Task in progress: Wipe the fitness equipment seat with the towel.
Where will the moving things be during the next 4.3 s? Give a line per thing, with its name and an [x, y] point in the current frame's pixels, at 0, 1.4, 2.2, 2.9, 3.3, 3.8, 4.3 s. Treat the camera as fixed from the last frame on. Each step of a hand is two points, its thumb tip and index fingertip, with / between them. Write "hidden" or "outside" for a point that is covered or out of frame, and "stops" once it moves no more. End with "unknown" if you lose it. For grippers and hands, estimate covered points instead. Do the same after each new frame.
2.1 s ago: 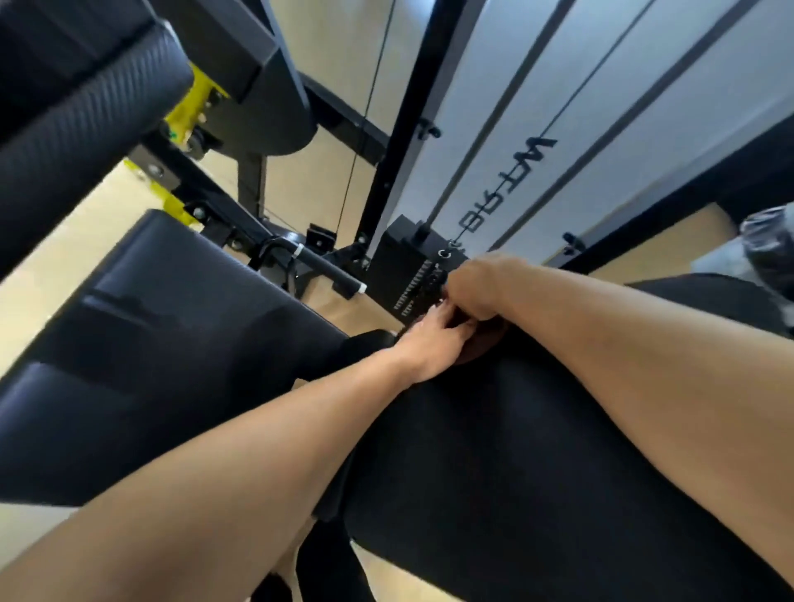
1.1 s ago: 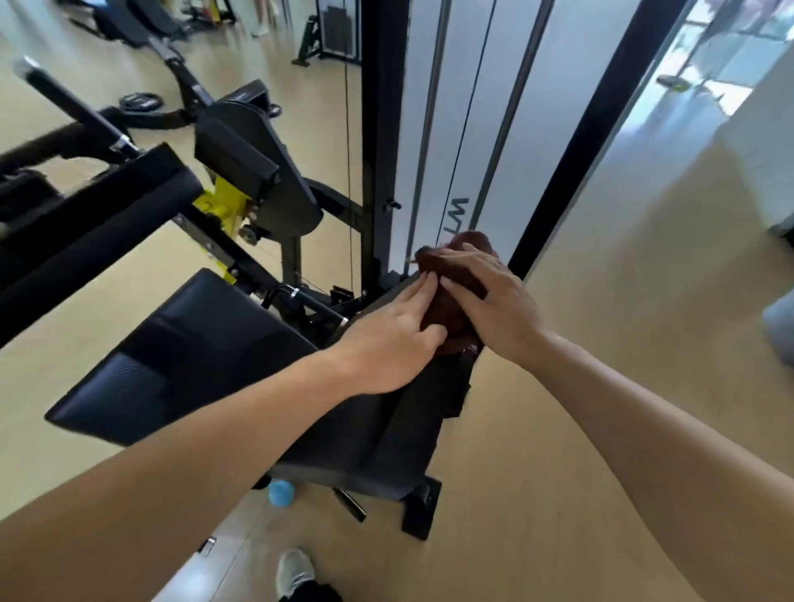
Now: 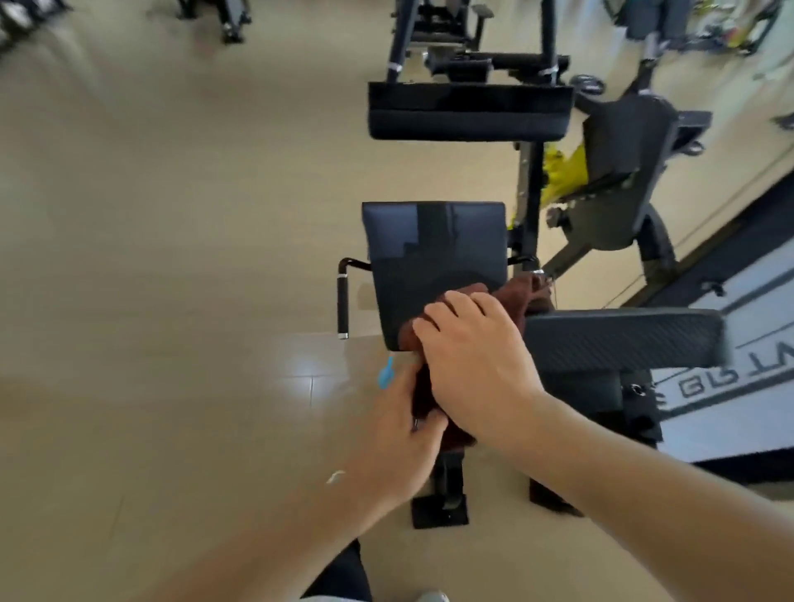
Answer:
brown towel: [478, 335] [400, 325] [593, 335] [705, 362] [619, 349] [603, 366] [700, 354]
left hand: [448, 399]/[450, 358] [398, 331]/[404, 328] [596, 317]/[578, 331] [768, 327]/[726, 307] [662, 316]/[637, 324] [630, 311]/[620, 316] [774, 334]/[728, 320]
right hand: [417, 353]/[415, 333] [402, 326]/[403, 329] [591, 293]/[595, 314] [735, 322]/[712, 301] [651, 322]/[632, 325] [612, 316]/[606, 311] [739, 298]/[713, 283]

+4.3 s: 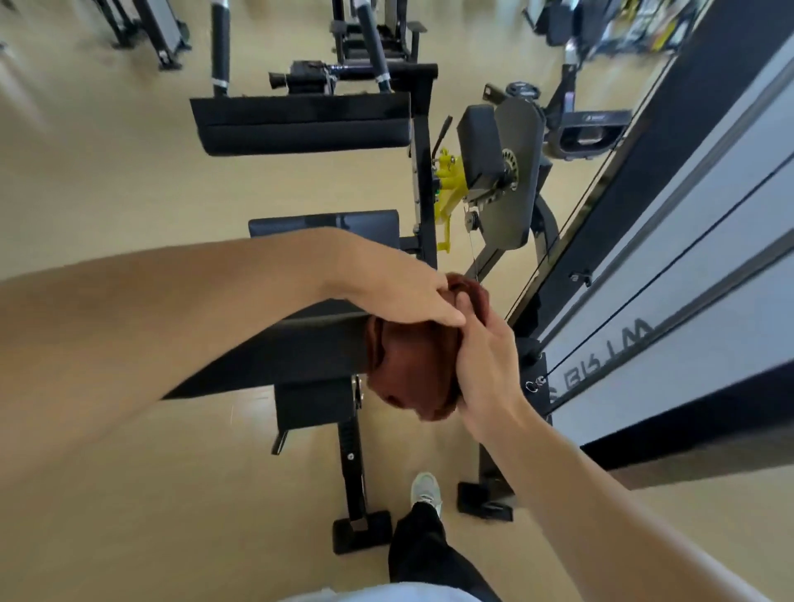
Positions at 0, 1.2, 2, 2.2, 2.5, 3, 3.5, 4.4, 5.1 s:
brown towel: [419, 354] [420, 327] [414, 315] [411, 298] [402, 285] [372, 364] [261, 501] [240, 380] [248, 387]
left hand: [457, 329]/[447, 316] [404, 305]/[397, 307] [393, 286]/[383, 311] [401, 278]/[381, 293] [391, 268]/[396, 291] [255, 320]/[238, 339] [229, 495]/[220, 494] [227, 402]/[232, 384] [231, 407]/[240, 386]
right hand: [457, 293]/[442, 279] [408, 298]/[405, 300] [410, 287]/[394, 304] [420, 268]/[400, 284] [394, 256]/[391, 286] [269, 325]/[277, 306] [320, 443]/[319, 447] [245, 385]/[257, 372] [256, 397]/[265, 388]

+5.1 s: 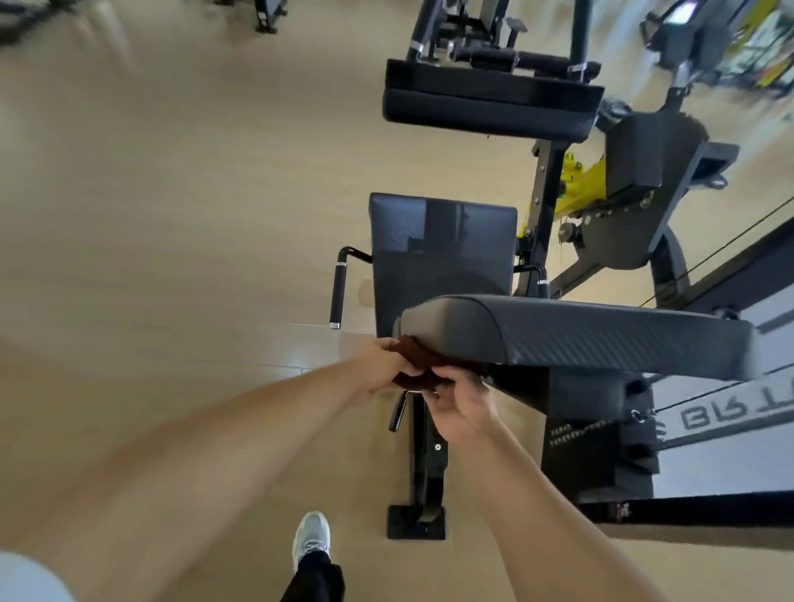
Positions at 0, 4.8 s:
brown towel: [421, 361] [570, 367]
left hand: [415, 380]/[418, 360] [526, 395]/[527, 416]
right hand: [427, 374]/[425, 365] [549, 367]/[544, 360]

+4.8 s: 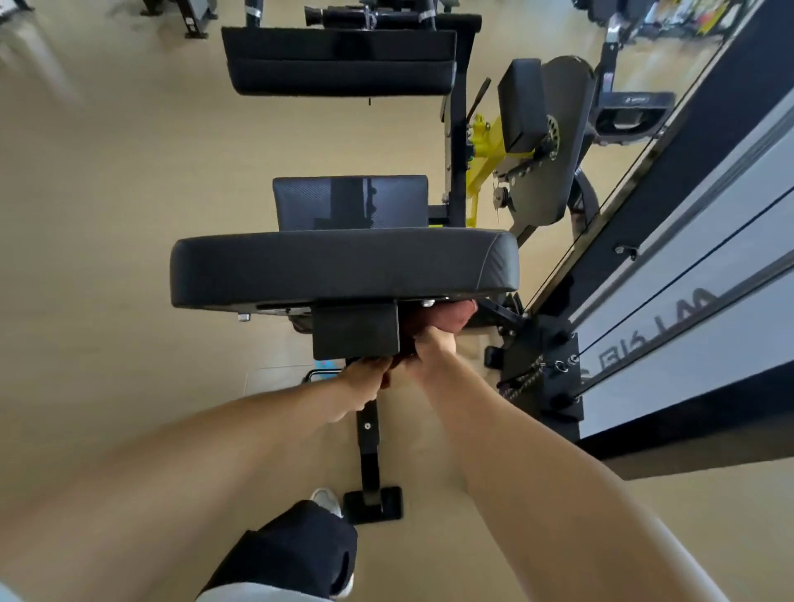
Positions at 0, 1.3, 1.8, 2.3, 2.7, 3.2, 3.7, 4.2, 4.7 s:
brown towel: [434, 319] [407, 474] [282, 541] [219, 520] [240, 515] outside outside [374, 544] [382, 534]
left hand: [389, 354]/[395, 375] [288, 440]/[370, 431] [261, 490]/[262, 468] [195, 459]/[202, 445] [196, 435]/[200, 425] [263, 493]/[255, 455] outside/[332, 540] [320, 568]/[304, 541] [329, 575]/[322, 529]
right hand: [414, 322]/[413, 316] [474, 502]/[411, 425] [306, 583]/[334, 503] [258, 578]/[291, 535] [263, 540]/[295, 522] outside/[240, 601] [277, 543]/[272, 487] [440, 509]/[446, 448] [438, 517]/[445, 508]

